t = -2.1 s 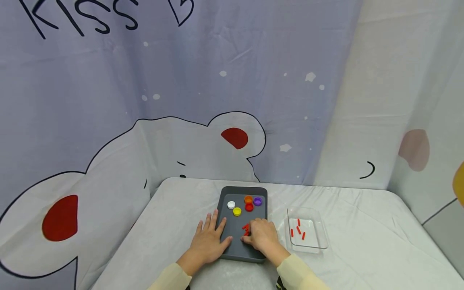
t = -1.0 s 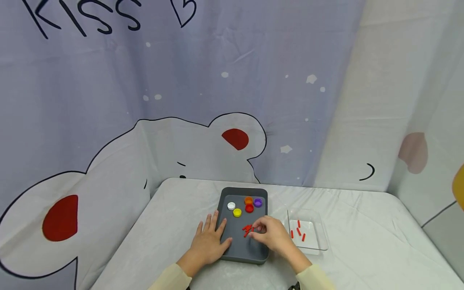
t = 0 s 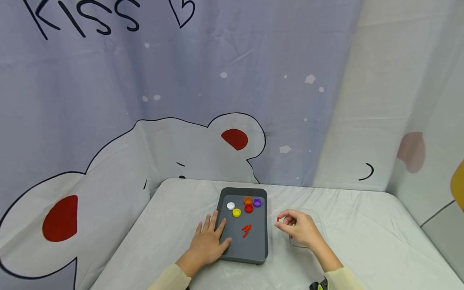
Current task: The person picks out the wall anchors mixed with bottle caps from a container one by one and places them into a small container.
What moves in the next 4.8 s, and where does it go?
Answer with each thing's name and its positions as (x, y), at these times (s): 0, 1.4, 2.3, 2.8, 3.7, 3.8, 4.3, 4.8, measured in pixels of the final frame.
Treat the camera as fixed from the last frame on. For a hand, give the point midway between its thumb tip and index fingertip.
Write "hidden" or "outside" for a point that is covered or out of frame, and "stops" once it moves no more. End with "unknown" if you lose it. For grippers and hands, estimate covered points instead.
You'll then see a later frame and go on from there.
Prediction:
red wall anchor: (278, 220) (309, 217) (302, 231) stops
right hand: (273, 221) (304, 217) (299, 211) (274, 213) (248, 228) (246, 230) (245, 235) (243, 235)

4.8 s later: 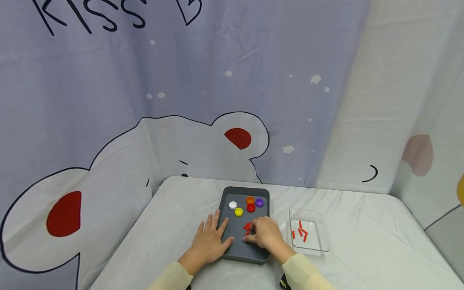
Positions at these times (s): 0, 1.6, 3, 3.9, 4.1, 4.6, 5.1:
red wall anchor: (248, 233) (248, 231) (254, 224) (282, 221) (288, 220) (302, 220) (312, 222)
right hand: (245, 234) (245, 232) (252, 224) (278, 221) (283, 221) (298, 221) (307, 222)

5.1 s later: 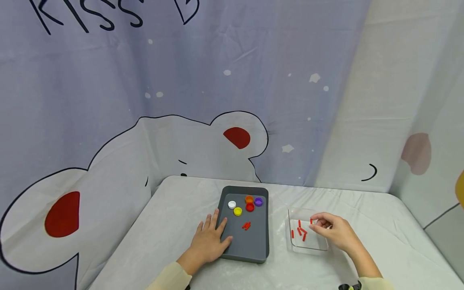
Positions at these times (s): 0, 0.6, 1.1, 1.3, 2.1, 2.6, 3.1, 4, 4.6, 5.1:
red wall anchor: (311, 222) (314, 223) (315, 240) stops
right hand: (306, 221) (310, 223) (303, 220) (295, 220) (263, 219) (254, 222) (247, 227) stops

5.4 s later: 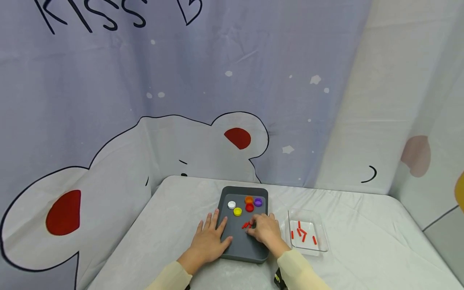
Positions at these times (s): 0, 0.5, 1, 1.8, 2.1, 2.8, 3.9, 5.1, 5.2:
red wall anchor: (249, 226) (253, 225) (260, 219) (283, 219) (294, 216) (311, 216) hidden (310, 227) (310, 227)
right hand: (246, 227) (249, 226) (256, 219) (280, 220) (290, 218) (307, 217) (283, 213) (246, 221) (245, 222)

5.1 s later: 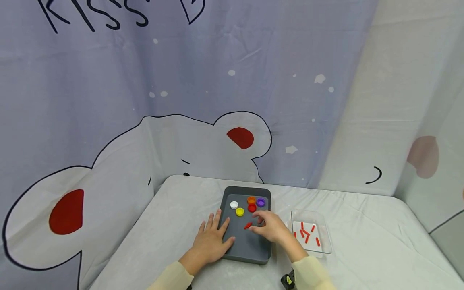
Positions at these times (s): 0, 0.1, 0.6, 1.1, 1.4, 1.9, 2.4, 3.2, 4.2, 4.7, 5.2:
red wall anchor: (249, 225) (249, 225) (249, 225) (249, 225) (249, 225) (250, 225) (251, 224) (258, 221) (289, 216) (300, 216) (299, 230)
right hand: (248, 222) (247, 223) (247, 226) (246, 227) (246, 226) (247, 226) (250, 227) (255, 221) (286, 217) (296, 217) (297, 213)

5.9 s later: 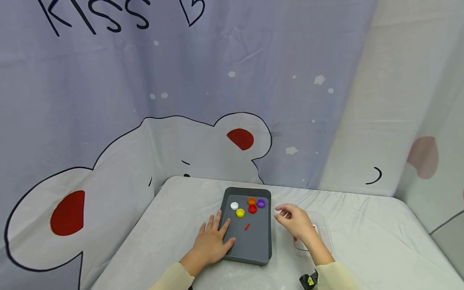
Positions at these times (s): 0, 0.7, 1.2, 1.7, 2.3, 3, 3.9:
right hand: (272, 211) (255, 217) (249, 222) (245, 225) stops

